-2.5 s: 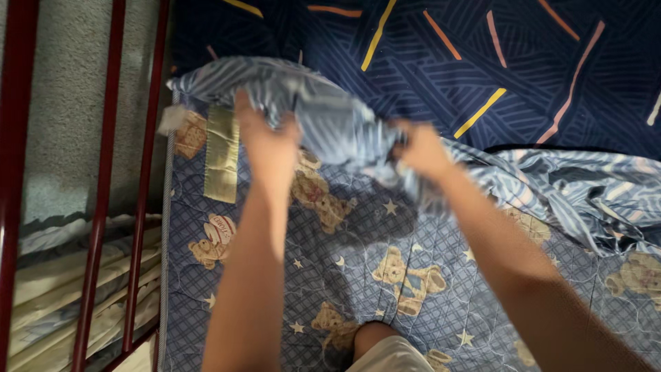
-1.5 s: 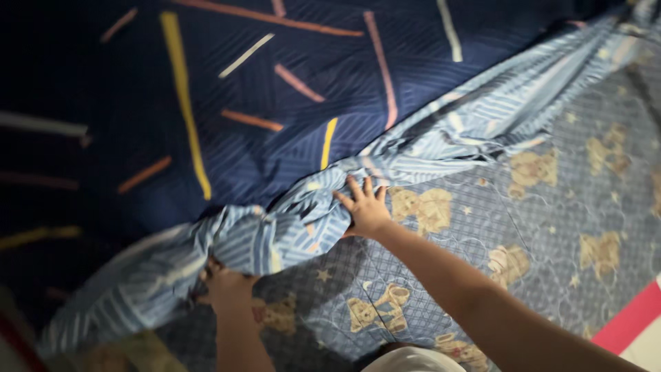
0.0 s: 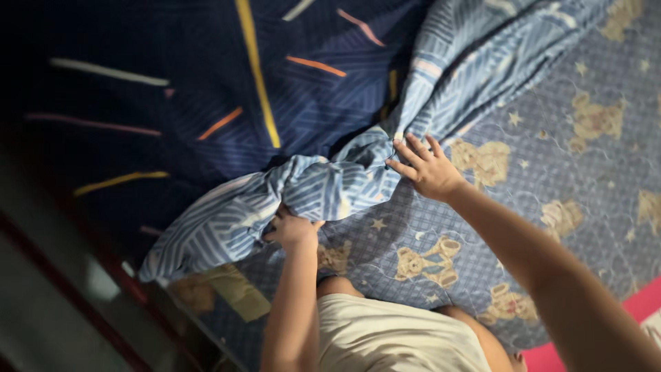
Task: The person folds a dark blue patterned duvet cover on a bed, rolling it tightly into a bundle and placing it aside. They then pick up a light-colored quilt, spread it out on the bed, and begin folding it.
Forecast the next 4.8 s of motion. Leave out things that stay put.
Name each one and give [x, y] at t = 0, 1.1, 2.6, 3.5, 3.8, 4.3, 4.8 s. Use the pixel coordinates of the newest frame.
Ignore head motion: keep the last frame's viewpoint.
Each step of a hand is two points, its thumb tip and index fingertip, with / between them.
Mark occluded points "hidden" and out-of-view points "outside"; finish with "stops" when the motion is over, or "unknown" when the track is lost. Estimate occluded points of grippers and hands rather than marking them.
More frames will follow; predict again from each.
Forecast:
dark blue patterned duvet cover: [279, 124] [252, 61] outside outside outside outside outside
left hand: [322, 223]/[282, 201] [213, 168]/[209, 142] [205, 113]/[161, 79] [40, 43]/outside outside outside outside
right hand: [412, 177]/[386, 158] [312, 117]/[280, 95] [250, 57]/[239, 18] [208, 65]/[199, 28] [212, 69]/[202, 33] [229, 71]/[217, 33] [222, 62]/[204, 19]

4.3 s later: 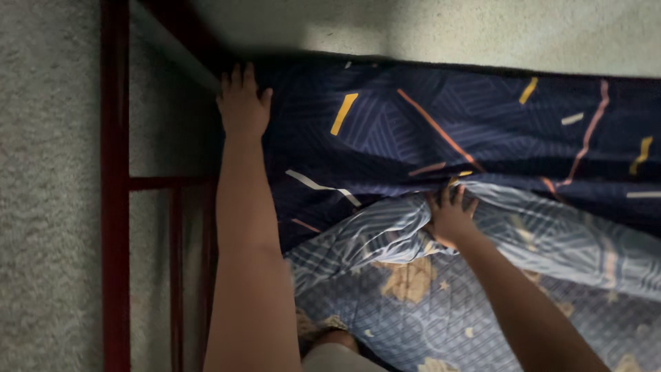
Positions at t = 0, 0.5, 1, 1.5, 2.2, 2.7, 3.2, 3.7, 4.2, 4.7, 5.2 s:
dark blue patterned duvet cover: [454, 165] [447, 164] [463, 171] [512, 207] [565, 224] [561, 234] [563, 230] [526, 215] [540, 205] [507, 191] [572, 209]
left hand: [268, 87]/[246, 61] [264, 71]/[255, 73] [299, 108]/[255, 90] [327, 212]/[323, 210] [387, 296]/[385, 295] [371, 252]/[370, 244] [350, 198]/[349, 193] [323, 134]/[320, 128] [357, 188]/[354, 176] [242, 243]/[238, 244] [435, 267]/[416, 202]
right hand: [420, 225]/[428, 190] [432, 229]/[439, 188] [445, 195]/[445, 178] [240, 173]/[258, 151] [289, 207]/[318, 168] [316, 235]/[307, 210] [362, 217]/[358, 189] [339, 192]/[342, 176] [406, 168]/[399, 144] [399, 254]/[396, 202] [371, 277]/[388, 242]

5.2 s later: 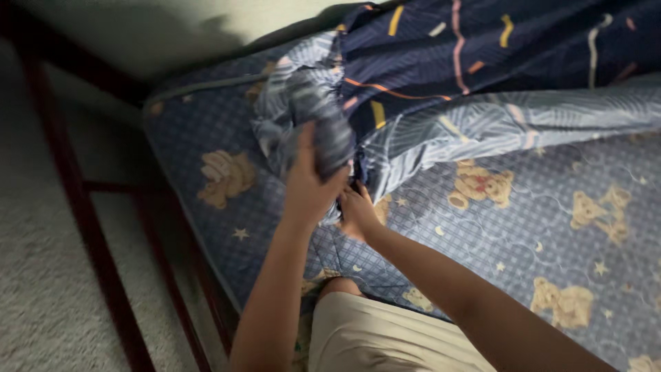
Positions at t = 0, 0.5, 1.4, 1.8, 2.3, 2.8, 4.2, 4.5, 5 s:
dark blue patterned duvet cover: [434, 88] [434, 84] [488, 95] [500, 88] [483, 88] [495, 87] [536, 78] [554, 72] [567, 63]
left hand: [338, 172]/[306, 131] [335, 201]/[360, 173] [402, 152]/[397, 154] [463, 150]/[479, 126] [443, 182]/[449, 173] [452, 166]/[448, 166] [504, 139]/[503, 136] [491, 134]/[483, 131] [504, 134]/[503, 133]
right hand: [332, 222]/[336, 188] [373, 176]/[364, 183] [423, 228]/[460, 173] [459, 166]/[448, 169] [450, 184]/[439, 190] [454, 204]/[496, 176] [518, 155]/[500, 159] [540, 175]/[560, 152] [569, 148]/[562, 144]

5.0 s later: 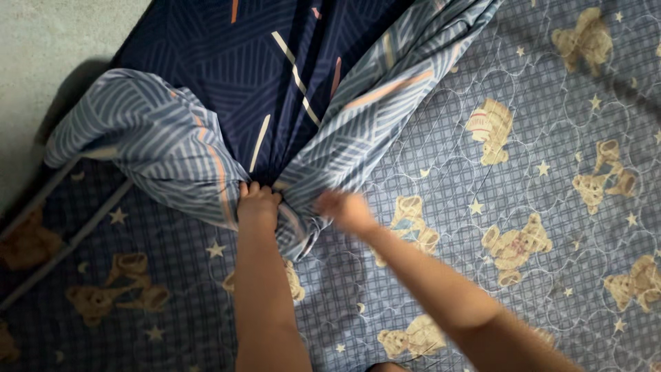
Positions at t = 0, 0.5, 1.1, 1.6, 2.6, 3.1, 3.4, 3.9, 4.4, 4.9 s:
dark blue patterned duvet cover: [274, 103] [274, 78] [265, 72] [278, 63] outside outside outside outside outside outside
left hand: [272, 207]/[278, 198] [271, 200]/[281, 193] [277, 203]/[282, 199] [282, 201]/[289, 193] outside outside outside outside/[389, 3] outside/[356, 10] [364, 16]/[354, 21]
right hand: [322, 207]/[318, 201] [409, 90]/[438, 93] [328, 109]/[354, 73] [331, 111]/[354, 86] [498, 38]/outside [495, 40]/[508, 3] [493, 43]/[506, 7] [499, 40]/[512, 3] [505, 29]/[518, 11] outside

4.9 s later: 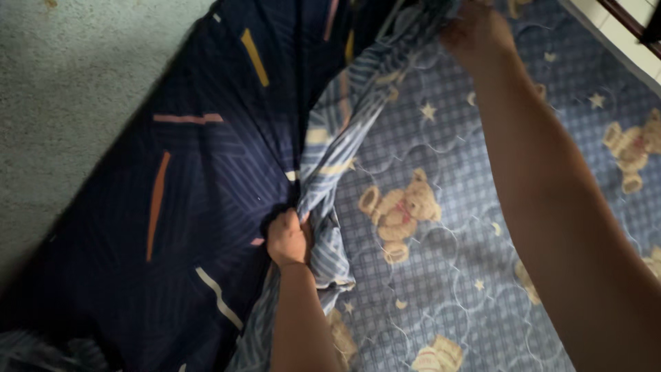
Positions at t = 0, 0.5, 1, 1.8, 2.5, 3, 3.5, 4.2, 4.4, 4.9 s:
dark blue patterned duvet cover: [222, 186] [226, 183] [227, 213] [212, 218] [200, 288] [211, 299] [213, 345] [208, 361] [226, 366] outside
left hand: [306, 212]/[294, 215] [303, 211]/[293, 211] [298, 199]/[289, 205] [324, 220]/[284, 200] [310, 234]/[274, 212] [339, 337]/[317, 322] outside/[368, 370] outside outside outside
right hand: [457, 10]/[451, 28] outside/[449, 9] [443, 64]/[439, 65] [356, 186]/[358, 179] [466, 216]/[456, 188] [417, 163]/[407, 169] [306, 314]/[279, 306] [400, 334]/[367, 323] [428, 326]/[406, 311] outside/[403, 358]

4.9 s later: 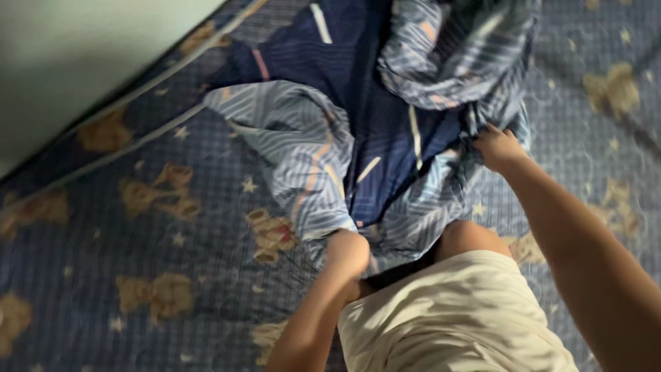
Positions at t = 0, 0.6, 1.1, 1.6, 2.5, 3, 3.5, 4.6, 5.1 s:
dark blue patterned duvet cover: [377, 124] [375, 112] [370, 123] [384, 129] [420, 175] [451, 183] [418, 196] [476, 343] [466, 332]
left hand: [361, 250]/[359, 250] [346, 221]/[341, 223] [341, 212]/[333, 210] [399, 241]/[383, 229] [392, 295]/[404, 267] [401, 312]/[400, 268] [433, 323]/[422, 304] outside outside
right hand: [486, 155]/[475, 147] [483, 156]/[472, 150] [476, 154]/[460, 148] [481, 150]/[453, 145] [528, 234]/[514, 215] [552, 277]/[544, 250] [586, 303]/[584, 264] [581, 337]/[570, 325] [524, 238]/[511, 225]

